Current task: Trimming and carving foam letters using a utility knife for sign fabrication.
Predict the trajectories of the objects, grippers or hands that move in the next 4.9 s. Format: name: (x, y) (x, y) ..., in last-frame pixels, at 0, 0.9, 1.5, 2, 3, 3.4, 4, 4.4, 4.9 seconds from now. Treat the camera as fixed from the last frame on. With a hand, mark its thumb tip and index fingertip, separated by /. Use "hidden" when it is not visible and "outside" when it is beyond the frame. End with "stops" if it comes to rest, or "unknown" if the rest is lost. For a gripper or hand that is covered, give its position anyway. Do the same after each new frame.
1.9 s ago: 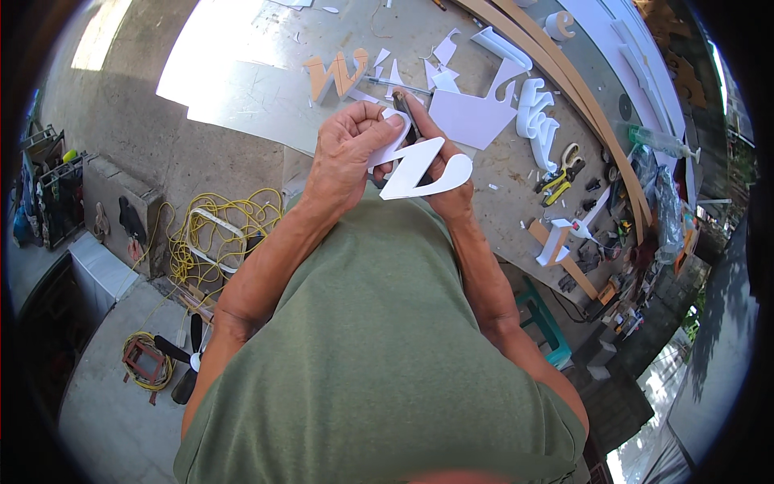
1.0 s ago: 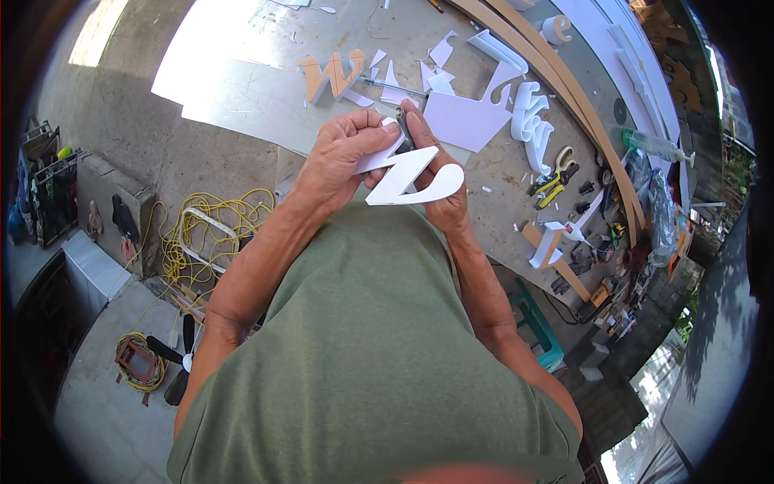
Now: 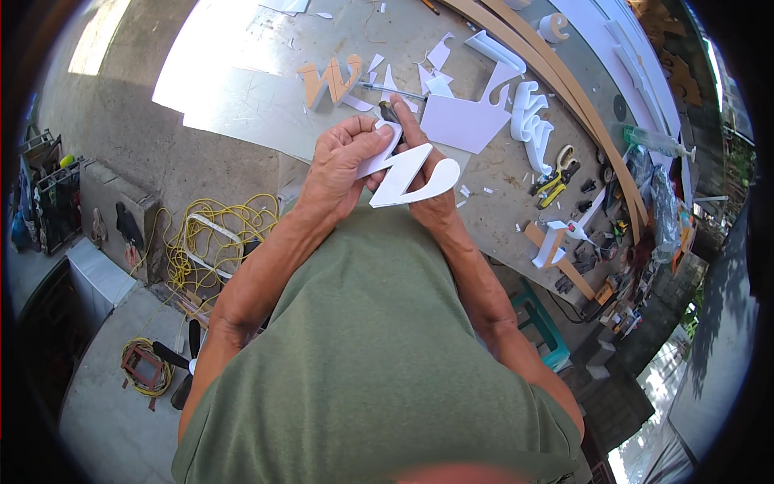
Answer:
flat white foam letter W: (402, 171) (395, 176) (380, 159) (372, 148) (365, 153) (368, 156) (368, 167) stops
dark sanding stick: (391, 117) (401, 137) (406, 117) (416, 104) (418, 111) (410, 120) (410, 132) stops
left hand: (382, 125)/(388, 130) (387, 131)/(386, 133) (394, 138)/(385, 119) (381, 128)/(384, 105) (384, 123)/(384, 109) (390, 128)/(391, 115) (385, 138)/(391, 129) stops
right hand: (396, 160)/(398, 110) (412, 162)/(406, 116) (403, 139)/(407, 106) (406, 124)/(411, 99) (414, 136)/(421, 94) (409, 147)/(414, 108) (409, 154)/(413, 110) stops

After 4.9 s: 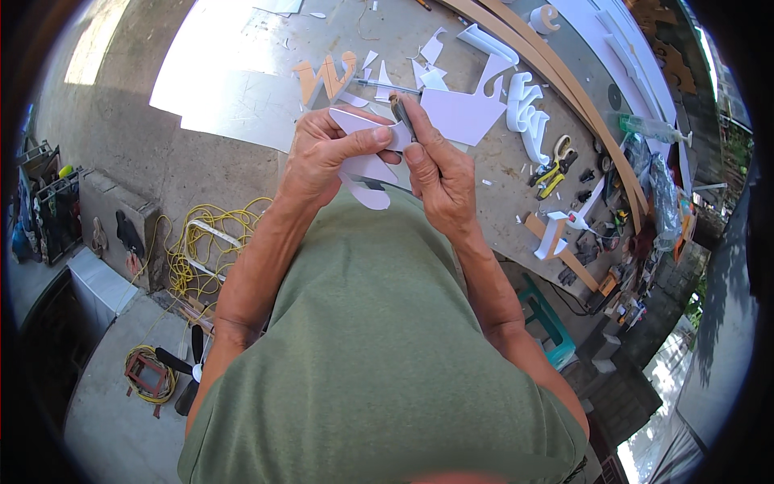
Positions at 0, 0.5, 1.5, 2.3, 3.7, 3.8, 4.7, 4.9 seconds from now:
flat white foam letter W: (366, 162) (358, 153) (363, 135) (378, 128) (356, 115) (361, 90) (352, 61) (369, 57)
dark sanding stick: (403, 119) (402, 129) (409, 91) (408, 94) (420, 90) (430, 82) (431, 93) (422, 92)
left hand: (380, 133)/(387, 124) (380, 127)/(386, 119) (375, 99)/(378, 95) (388, 90)/(389, 85) (384, 89)/(383, 81) (344, 71)/(374, 67) (377, 94)/(376, 83) (394, 93)/(392, 82)
right hand: (407, 147)/(405, 105) (405, 149)/(407, 104) (411, 112)/(416, 75) (407, 108)/(416, 71) (410, 108)/(416, 78) (418, 98)/(429, 71) (425, 107)/(441, 69) (412, 115)/(428, 76)

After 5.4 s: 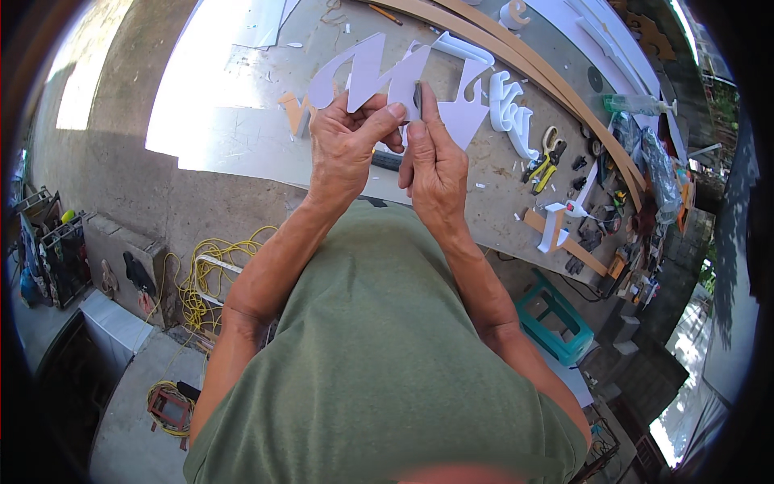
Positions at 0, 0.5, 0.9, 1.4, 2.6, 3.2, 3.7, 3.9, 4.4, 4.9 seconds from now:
flat white foam letter W: (366, 73) (367, 73) (344, 61) (372, 76) (382, 107) (357, 166) (369, 185) (375, 197) (358, 179) (369, 198)
dark sanding stick: (417, 103) (414, 105) (414, 126) (414, 117) (443, 90) (421, 102) (400, 132) (396, 133) (410, 163) (396, 148)
left hand: (393, 105)/(390, 97) (391, 105)/(389, 96) (368, 98)/(367, 88) (391, 112)/(388, 102) (396, 135)/(394, 103) (381, 149)/(379, 133) (392, 159)/(393, 143) (396, 169)/(394, 157) (382, 156)/(383, 140) (395, 173)/(394, 164)
right hand: (414, 128)/(423, 88) (407, 131)/(418, 91) (412, 149)/(420, 112) (405, 138)/(409, 109) (430, 105)/(448, 71) (413, 131)/(415, 92) (408, 159)/(404, 120) (408, 162)/(402, 124) (425, 177)/(417, 143) (412, 169)/(400, 134)

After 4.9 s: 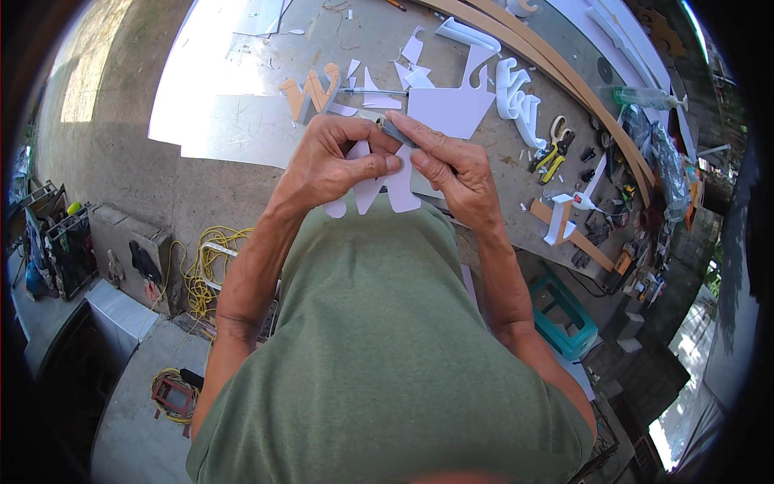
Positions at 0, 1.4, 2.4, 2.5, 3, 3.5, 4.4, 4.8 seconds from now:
flat white foam letter W: (369, 184) (370, 157) (392, 128) (395, 123) (373, 116) (353, 124) (359, 146) (319, 137)
dark sanding stick: (397, 133) (404, 123) (453, 107) (460, 111) (448, 124) (433, 125) (396, 120) (427, 116)
left hand: (395, 158)/(395, 149) (391, 134)/(388, 120) (386, 136)/(386, 111) (381, 135)/(384, 109) (372, 115)/(382, 92) (368, 118)/(371, 104) (379, 148)/(381, 134) (321, 140)/(322, 126)
right hand: (413, 154)/(401, 118) (411, 145)/(405, 108) (420, 130)/(442, 95) (423, 128)/(451, 97) (412, 132)/(453, 96) (442, 130)/(433, 93) (399, 140)/(413, 94) (427, 128)/(431, 104)

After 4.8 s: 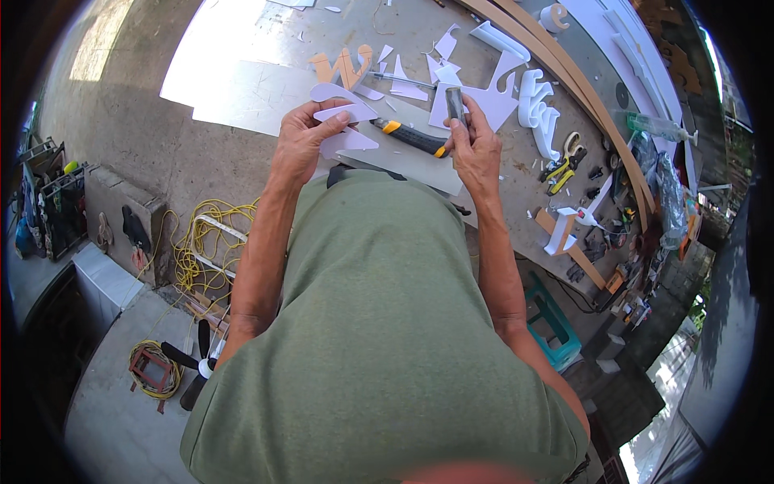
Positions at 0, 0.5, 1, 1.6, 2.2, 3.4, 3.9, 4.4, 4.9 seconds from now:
flat white foam letter W: (345, 115) (316, 123) (353, 120) (362, 115) (339, 102) (434, 76) (397, 74) (406, 101) (417, 105)
dark sanding stick: (456, 111) (480, 133) (397, 115) (403, 113) (420, 124) (440, 162) stops
tan-faced 3D letter W with white sides: (341, 68) (341, 68) (341, 68) (341, 68) (341, 68) (359, 60) (370, 78) (373, 93) (377, 99)
left hand: (347, 118)/(348, 105) (312, 129)/(311, 112) (359, 112)/(360, 99) (381, 113)/(380, 96) (321, 87)/(338, 83) (362, 84)/(347, 44) (365, 80)/(374, 56) (362, 88)/(380, 63) (356, 83)/(380, 67)
right hand: (453, 123)/(459, 100) (478, 142)/(482, 120) (406, 113)/(404, 79) (417, 116)/(409, 84) (424, 138)/(426, 112) (459, 89)/(442, 92) (372, 112)/(387, 75) (394, 146)/(425, 76) (414, 127)/(436, 88)

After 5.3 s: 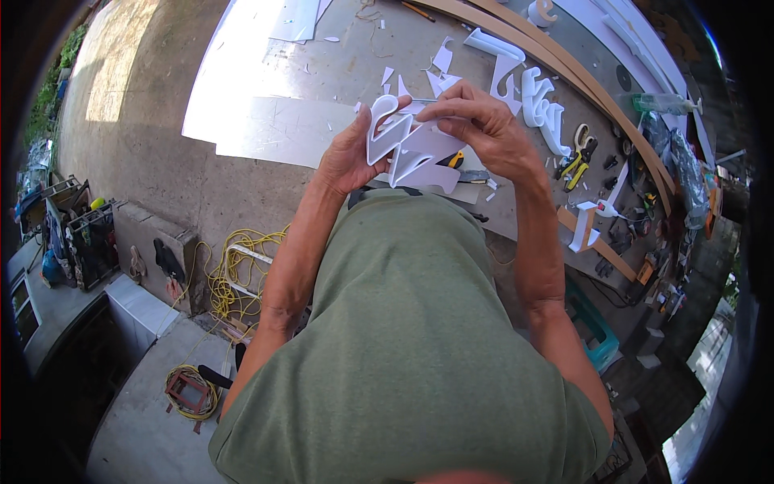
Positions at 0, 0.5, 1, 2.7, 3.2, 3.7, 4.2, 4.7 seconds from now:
flat white foam letter W: (429, 157) (408, 155) (405, 139) (399, 136) (398, 126) hidden hidden hidden
tan-faced 3D letter W with white sides: (394, 138) (392, 140) (399, 143) (399, 131) (399, 122) (440, 97) (408, 165) (416, 188)
left hand: (358, 102)/(404, 101) (365, 111)/(416, 115) (368, 115)/(413, 110) (385, 132)/(406, 100) (385, 134)/(397, 87) (438, 123)/(435, 88) (382, 164)/(420, 136) (397, 181)/(415, 168)
right hand: (439, 131)/(422, 114) (401, 147)/(405, 93) (399, 176)/(422, 103) (402, 167)/(431, 106) (427, 147)/(423, 129) (434, 131)/(458, 106) (470, 148)/(464, 103) (458, 199)/(437, 149)

